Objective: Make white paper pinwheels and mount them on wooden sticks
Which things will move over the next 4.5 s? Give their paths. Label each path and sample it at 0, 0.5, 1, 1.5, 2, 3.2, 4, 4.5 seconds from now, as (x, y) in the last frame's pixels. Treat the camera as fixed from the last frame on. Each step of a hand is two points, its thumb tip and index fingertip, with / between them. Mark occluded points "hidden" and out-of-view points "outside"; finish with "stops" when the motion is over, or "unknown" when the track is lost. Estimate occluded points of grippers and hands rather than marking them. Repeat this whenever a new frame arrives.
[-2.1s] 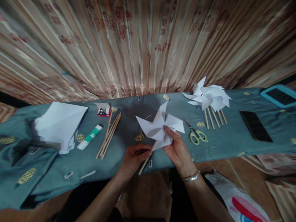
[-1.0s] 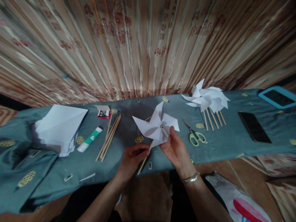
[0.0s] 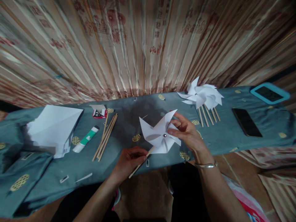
white paper pinwheel on a wooden stick: (161, 135) (159, 134) (157, 133) (156, 132) (157, 132) (145, 120) stops
left hand: (149, 158)/(149, 157) (149, 157)/(149, 156) (149, 156)/(149, 156) (149, 156)/(149, 155) (149, 156)/(148, 154) (141, 146)/(139, 142) (144, 145)/(142, 141) (146, 144)/(145, 141)
right hand: (168, 131)/(169, 113) (162, 133)/(163, 117) (160, 134)/(162, 116) (159, 131)/(161, 117) (159, 131)/(160, 119) (179, 124)/(174, 124) (156, 134)/(157, 135) (149, 137)/(150, 141)

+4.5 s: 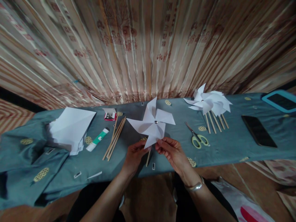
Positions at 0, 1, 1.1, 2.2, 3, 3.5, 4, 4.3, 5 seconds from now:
white paper pinwheel on a wooden stick: (154, 124) (160, 127) (162, 128) (159, 126) (161, 127) (162, 128) (163, 128) (162, 129) (158, 124)
left hand: (153, 147)/(152, 143) (154, 151)/(153, 148) (156, 152)/(154, 149) (154, 150)/(152, 146) (155, 152)/(154, 148) (157, 158)/(154, 147) (157, 158)/(155, 148) (156, 158)/(154, 149) (154, 153)/(152, 144)
right hand: (157, 140)/(157, 143) (172, 130)/(169, 129) (170, 130)/(168, 128) (166, 138)/(167, 129) (168, 137)/(170, 133) (173, 135)/(174, 130) (174, 132)/(175, 128) (176, 132)/(177, 128) (170, 138)/(170, 131)

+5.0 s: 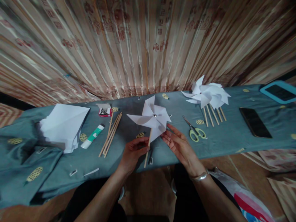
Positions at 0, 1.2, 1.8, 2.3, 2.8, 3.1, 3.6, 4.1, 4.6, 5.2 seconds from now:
white paper pinwheel on a wooden stick: (154, 118) (157, 120) (161, 123) (148, 114) (152, 113) (152, 114) (152, 114) (153, 115) (156, 116) (164, 120)
left hand: (151, 148)/(148, 139) (153, 152)/(150, 142) (156, 155)/(154, 144) (149, 144)/(146, 137) (153, 143)/(151, 135) (154, 143)/(152, 134) (153, 144)/(151, 136) (153, 146)/(151, 136) (155, 148)/(153, 139) (160, 151)/(159, 142)
right hand: (166, 133)/(167, 125) (172, 126)/(175, 119) (176, 121)/(180, 114) (174, 124)/(177, 119) (154, 133)/(162, 121) (155, 133)/(162, 121) (157, 131)/(164, 120) (163, 128)/(170, 120) (171, 124)/(178, 116) (186, 119)/(193, 112)

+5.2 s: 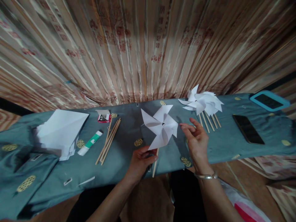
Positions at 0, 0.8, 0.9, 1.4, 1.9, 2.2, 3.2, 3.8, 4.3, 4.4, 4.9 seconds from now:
white paper pinwheel on a wooden stick: (162, 126) (161, 109) (177, 100) (194, 100) (193, 103) stops
square sheet of white paper: (63, 129) (63, 129) (63, 129) (63, 129) (63, 129) (63, 129) (63, 129) (62, 133) (63, 132) (62, 132) (51, 139)
left hand: (159, 158)/(157, 148) (161, 145)/(157, 137) (161, 147)/(156, 137) (156, 155)/(153, 144) (151, 163)/(149, 152) (152, 172)/(151, 166) (137, 186)/(141, 194) (151, 193)/(159, 183) (152, 196)/(158, 186) (152, 195)/(158, 186) (155, 191)/(161, 185)
right hand: (182, 126)/(189, 120) (160, 150)/(159, 152) (172, 140)/(172, 141) (200, 126)/(200, 127) (195, 126)/(198, 128) (199, 128)/(202, 128) unknown

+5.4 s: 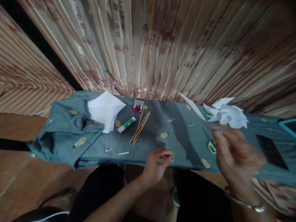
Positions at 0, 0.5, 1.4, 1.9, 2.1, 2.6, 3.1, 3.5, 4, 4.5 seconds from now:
square sheet of white paper: (199, 112) (182, 143) (174, 137) (174, 137) (174, 137) (175, 137) (177, 138) (178, 140) stops
left hand: (171, 158)/(174, 156) (166, 151)/(171, 141) (175, 158)/(178, 146) (176, 160)/(177, 146) (176, 160)/(177, 145) (178, 162)/(176, 146) (177, 163)/(176, 147) (176, 163)/(174, 146) (162, 160)/(161, 144) (164, 162)/(161, 145)
right hand: (211, 136)/(208, 128) (188, 159)/(182, 155) (179, 134)/(178, 135) (179, 133)/(179, 135) (179, 133)/(179, 135) (179, 134)/(181, 131) (178, 145)/(187, 134) (188, 149)/(197, 138) (198, 152)/(206, 141) (169, 159)/(164, 146)

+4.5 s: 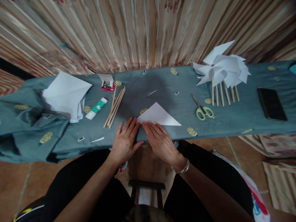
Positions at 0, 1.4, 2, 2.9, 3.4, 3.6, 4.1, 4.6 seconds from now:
square sheet of white paper: (156, 116) (155, 117) (158, 121) (159, 126) (163, 122) (158, 120) (157, 121) (152, 117)
left hand: (144, 140)/(140, 124) (139, 124)/(141, 112) (146, 119)/(149, 115) (145, 121)/(150, 124) (149, 131)/(153, 131) (143, 129)/(146, 130) (146, 133)/(153, 130) (146, 131)/(148, 129)
right hand: (148, 137)/(141, 125) (165, 126)/(169, 112) (170, 125)/(170, 120) (176, 126)/(169, 123) (181, 122)/(175, 119) (179, 125)/(172, 115) (169, 131)/(160, 127) (167, 124)/(165, 125)

